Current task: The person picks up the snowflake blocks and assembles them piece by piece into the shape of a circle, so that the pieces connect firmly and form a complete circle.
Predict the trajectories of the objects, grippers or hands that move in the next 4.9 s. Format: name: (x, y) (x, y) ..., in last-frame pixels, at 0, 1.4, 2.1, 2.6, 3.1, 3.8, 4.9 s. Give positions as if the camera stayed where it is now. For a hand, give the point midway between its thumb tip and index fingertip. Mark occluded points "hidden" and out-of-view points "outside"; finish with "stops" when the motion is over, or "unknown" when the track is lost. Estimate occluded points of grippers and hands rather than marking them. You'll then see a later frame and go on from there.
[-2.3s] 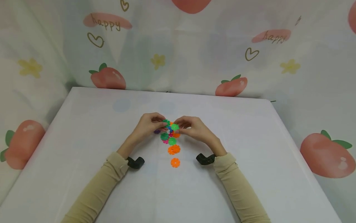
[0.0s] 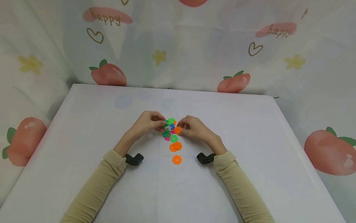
dark green snowflake block: (166, 123) (167, 120) (170, 121) (169, 124) (165, 132) (158, 126) (162, 128)
light green snowflake block: (171, 121) (171, 120) (174, 120) (173, 120) (168, 128) (161, 123) (164, 126)
orange snowflake block: (177, 130) (178, 119) (180, 118) (179, 117) (172, 122) (164, 118) (170, 120)
dark green snowflake block: (166, 133) (166, 133) (166, 133) (166, 133) (165, 133) (165, 132) (175, 115)
right hand: (185, 130) (186, 121) (188, 120) (186, 119) (180, 122) (172, 131) (184, 119)

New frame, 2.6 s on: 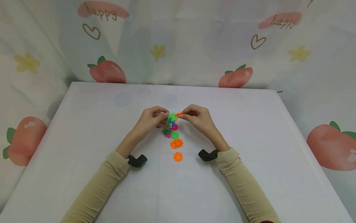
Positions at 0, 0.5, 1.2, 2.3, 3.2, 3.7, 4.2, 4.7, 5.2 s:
dark green snowflake block: (169, 122) (165, 129) (159, 123) (162, 126) (162, 127) (158, 137) (157, 138) (157, 141) (159, 141)
light green snowflake block: (173, 117) (168, 126) (161, 121) (165, 123) (165, 125) (158, 130) (156, 131) (157, 133) (157, 134)
orange snowflake block: (179, 114) (172, 119) (164, 115) (170, 117) (168, 119) (163, 124) (159, 125) (160, 128) (160, 128)
dark green snowflake block: (167, 131) (166, 130) (165, 130) (175, 112) (173, 115) (167, 123) (163, 120) stops
left hand: (176, 114) (176, 121) (168, 116) (172, 117) (173, 117) (173, 119) (167, 120) (168, 122) (168, 123)
right hand: (187, 116) (181, 119) (173, 129) (184, 116) (183, 118) (177, 123) (174, 124) (176, 125) (175, 130)

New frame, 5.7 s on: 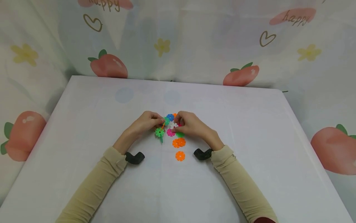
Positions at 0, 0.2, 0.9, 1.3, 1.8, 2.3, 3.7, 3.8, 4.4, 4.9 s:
dark green snowflake block: (161, 139) (161, 140) (158, 139) (165, 142) (164, 144) (164, 144) (164, 142) (165, 142) (167, 148) (168, 148)
light green snowflake block: (160, 133) (160, 133) (158, 132) (161, 135) (159, 139) (159, 138) (159, 137) (159, 137) (161, 145) (161, 145)
orange snowflake block: (164, 126) (164, 127) (162, 126) (163, 129) (160, 132) (160, 131) (159, 131) (160, 131) (159, 138) (159, 139)
dark green snowflake block: (166, 121) (167, 122) (167, 123) (166, 124) (162, 126) (161, 126) (160, 125) (160, 124) (157, 131) (157, 132)
white snowflake block: (174, 126) (174, 124) (172, 121) (170, 119) (166, 121) (166, 121) (164, 120) (165, 120) (161, 125) (160, 126)
blue snowflake block: (170, 118) (170, 118) (170, 118) (170, 118) (170, 118) (170, 117) (168, 116) (169, 116) (165, 121) (164, 122)
right hand: (181, 126) (182, 122) (179, 121) (179, 119) (183, 114) (178, 117) (177, 114) (177, 114) (174, 116) (183, 118)

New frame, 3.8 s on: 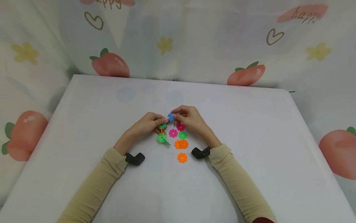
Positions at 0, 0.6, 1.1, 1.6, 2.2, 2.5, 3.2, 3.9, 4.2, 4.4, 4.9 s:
dark green snowflake block: (167, 143) (169, 149) (171, 149) (167, 150) (168, 150) (168, 150) (166, 149) (160, 148) stops
light green snowflake block: (161, 138) (163, 146) (163, 147) (161, 147) (161, 147) (161, 146) (159, 146) (154, 143) stops
orange snowflake block: (162, 131) (161, 139) (161, 140) (159, 140) (159, 140) (159, 140) (157, 138) (153, 136) stops
dark green snowflake block: (162, 125) (159, 132) (159, 133) (157, 133) (158, 133) (157, 133) (156, 132) (152, 129) stops
white snowflake block: (167, 120) (163, 125) (163, 127) (161, 127) (161, 127) (161, 127) (159, 126) (156, 123) stops
blue snowflake block: (171, 117) (167, 122) (166, 122) (165, 122) (166, 122) (165, 123) (164, 122) (160, 119) stops
orange snowflake block: hidden hidden (178, 119) (178, 119) (173, 119) (172, 119) (171, 120) (166, 117) (163, 117) (163, 117) (166, 117)
purple snowflake block: hidden hidden hidden hidden hidden hidden hidden (163, 124) (163, 124) (165, 124) (173, 116)
left hand: (174, 123) (173, 122) (173, 123) (172, 123) (172, 123) (172, 123) (171, 123) (166, 120) (163, 120) (163, 120) (167, 117)
right hand: (179, 115) (177, 116) (185, 118) (185, 119) (180, 120) (180, 120) (180, 120) (174, 121) (170, 124) (172, 125) (182, 115)

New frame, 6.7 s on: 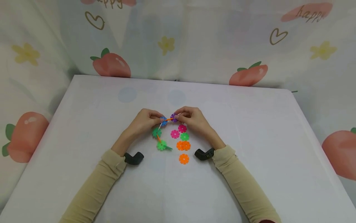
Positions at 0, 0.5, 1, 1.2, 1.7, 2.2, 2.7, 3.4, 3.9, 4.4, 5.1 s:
dark green snowflake block: (169, 148) (172, 150) (172, 150) (171, 151) (172, 151) (172, 150) (172, 149) (172, 154) (173, 153) (176, 145) (176, 145)
light green snowflake block: (161, 146) (165, 148) (164, 149) (164, 149) (164, 150) (164, 150) (164, 149) (165, 152) (165, 153) (168, 146) (169, 146)
orange snowflake block: (159, 139) (161, 142) (160, 143) (160, 144) (160, 144) (159, 144) (159, 144) (159, 147) (160, 148) (163, 142) (163, 143)
dark green snowflake block: (157, 133) (158, 136) (156, 138) (156, 139) (157, 139) (156, 139) (155, 140) (155, 142) (156, 142) stops
white snowflake block: (160, 126) (160, 130) (156, 132) stops
blue snowflake block: (164, 121) (161, 125) (158, 127) (158, 126) (158, 127) (157, 127) (156, 127) (156, 129) (157, 129) (154, 126) (153, 128)
orange snowflake block: (169, 120) (166, 121) (163, 122) (162, 122) (163, 122) (162, 122) (162, 122) (161, 123) (162, 123) (157, 120) (157, 121)
purple snowflake block: (174, 118) (171, 119) (167, 119) (166, 119) (167, 120) (167, 121) (167, 119) (166, 120) (167, 120) (161, 116) (161, 118)
pink snowflake block: (175, 134) (175, 134) (175, 134) (175, 133) (176, 122) (175, 119) (174, 119) (173, 118) (173, 118) (166, 114) (166, 116)
pink snowflake block: (182, 128) (182, 128) (182, 128) (182, 128) (182, 128) (182, 128) (182, 128) (182, 128) (182, 128) (182, 128) (182, 120)
right hand: (182, 116) (181, 117) (182, 129) (181, 134) (182, 125) (182, 121) (181, 121) (179, 119) (180, 119) (191, 124) (190, 118)

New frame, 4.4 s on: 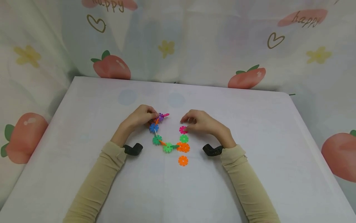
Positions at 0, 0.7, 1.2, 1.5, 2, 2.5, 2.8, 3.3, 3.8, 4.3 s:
dark green snowflake block: (176, 146) (175, 146) (177, 148) (178, 148) (178, 149) (179, 149) (178, 149) (181, 151) (183, 151) (185, 151)
light green snowflake block: (168, 147) (168, 147) (170, 149) (170, 150) (171, 151) (171, 151) (171, 151) (174, 153) (176, 153) (177, 153)
orange snowflake block: (162, 144) (162, 144) (164, 146) (164, 147) (165, 147) (165, 147) (165, 148) (168, 149) (170, 149) (170, 151)
dark green snowflake block: (157, 140) (157, 141) (158, 143) (158, 144) (159, 144) (159, 144) (159, 145) (162, 146) (164, 146) (164, 149)
white snowflake block: (155, 133) (155, 134) (156, 137) (157, 137) (157, 138) (157, 138) (157, 138) (160, 139) (161, 140) (160, 142)
blue snowflake block: (154, 128) (153, 129) (155, 131) (156, 132) (156, 132) (156, 132) (156, 132) (159, 134) (159, 134) (158, 138)
orange snowflake block: (157, 121) (157, 123) (159, 124) (160, 126) (160, 125) (160, 125) (160, 125) (162, 126) (161, 127) (159, 130)
purple snowflake block: (161, 117) (160, 119) (163, 121) (164, 122) (164, 121) (164, 121) (164, 121) (166, 121) (165, 123) (161, 125)
pink snowflake block: (183, 129) (182, 122) (179, 119) (177, 119) (176, 117) (175, 117) (175, 117) (176, 116) (176, 118) (172, 119)
right hand: (190, 126) (189, 120) (185, 116) (184, 115) (184, 115) (184, 115) (183, 116) (184, 114) (184, 116) (181, 116)

